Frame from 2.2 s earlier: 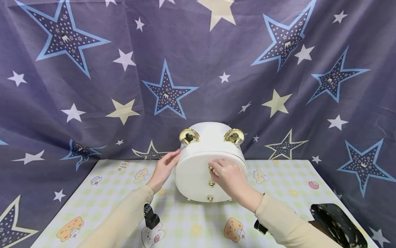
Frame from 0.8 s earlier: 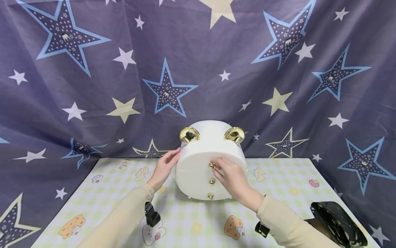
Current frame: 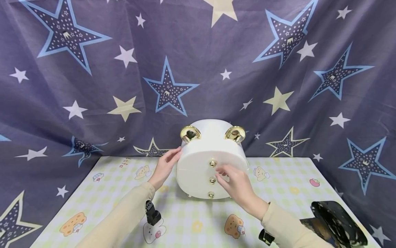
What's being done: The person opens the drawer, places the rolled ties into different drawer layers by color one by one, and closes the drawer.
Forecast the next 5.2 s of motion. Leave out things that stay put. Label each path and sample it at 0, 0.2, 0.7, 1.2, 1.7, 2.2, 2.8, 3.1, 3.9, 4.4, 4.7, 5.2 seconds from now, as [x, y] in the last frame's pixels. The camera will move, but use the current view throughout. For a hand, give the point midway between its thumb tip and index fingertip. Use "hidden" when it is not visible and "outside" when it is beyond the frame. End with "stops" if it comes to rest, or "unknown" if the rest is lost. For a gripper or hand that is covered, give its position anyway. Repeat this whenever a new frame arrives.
right hand: [211, 172] [211, 174] [210, 178] [208, 180] [208, 181] [207, 181] [206, 181] [206, 182] [206, 184] [206, 187] [206, 189] [206, 193]

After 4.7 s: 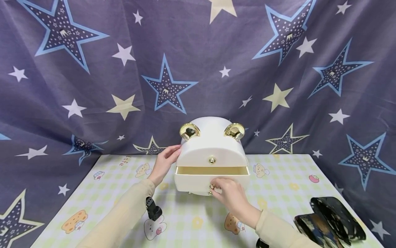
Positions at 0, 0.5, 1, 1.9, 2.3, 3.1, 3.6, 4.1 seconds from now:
white rectangular drawer with gold knob: [212, 180] [212, 181] [213, 183] [213, 187] [213, 188] [213, 191] stops
right hand: [206, 187] [206, 190] [206, 195] [207, 201] [206, 203] [206, 207] [206, 208] [207, 212]

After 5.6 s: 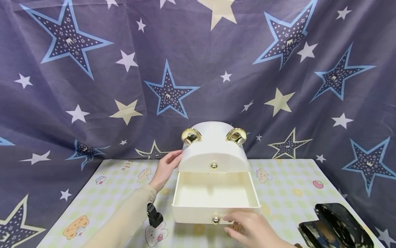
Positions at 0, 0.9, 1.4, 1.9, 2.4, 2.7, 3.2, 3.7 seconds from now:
right hand: [218, 223] [252, 213] [272, 208] [287, 211] [297, 215] [302, 218] [307, 223] [312, 229]

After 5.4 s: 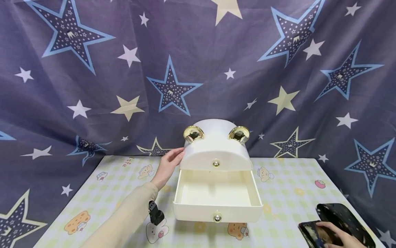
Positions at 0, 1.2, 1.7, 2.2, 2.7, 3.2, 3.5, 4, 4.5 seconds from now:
dark blue and brown patterned folded tie: [319, 237] [318, 236] [317, 236] [313, 234] [309, 230] [306, 222] [302, 214] [293, 202] [286, 192]
right hand: [312, 231] [307, 232] [307, 230] [303, 225] [297, 215] [293, 204] [287, 197] [277, 186] [270, 177]

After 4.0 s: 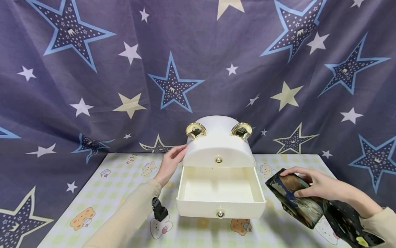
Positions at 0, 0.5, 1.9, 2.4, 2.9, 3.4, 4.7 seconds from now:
dark blue and brown patterned folded tie: [296, 199] [290, 190] [255, 177] [241, 176] [232, 178] [228, 183] [223, 190]
right hand: [280, 183] [273, 174] [240, 164] [226, 167] [218, 171] [214, 177] [210, 186]

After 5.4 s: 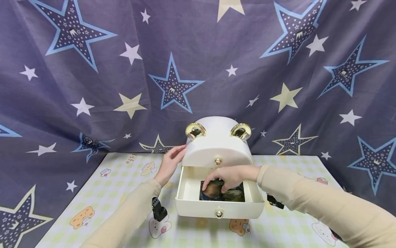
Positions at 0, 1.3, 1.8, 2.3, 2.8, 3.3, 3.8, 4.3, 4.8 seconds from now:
right hand: [208, 190] [214, 182] [216, 188] [217, 198] [216, 204] [214, 214] [212, 214] [212, 212] [212, 211]

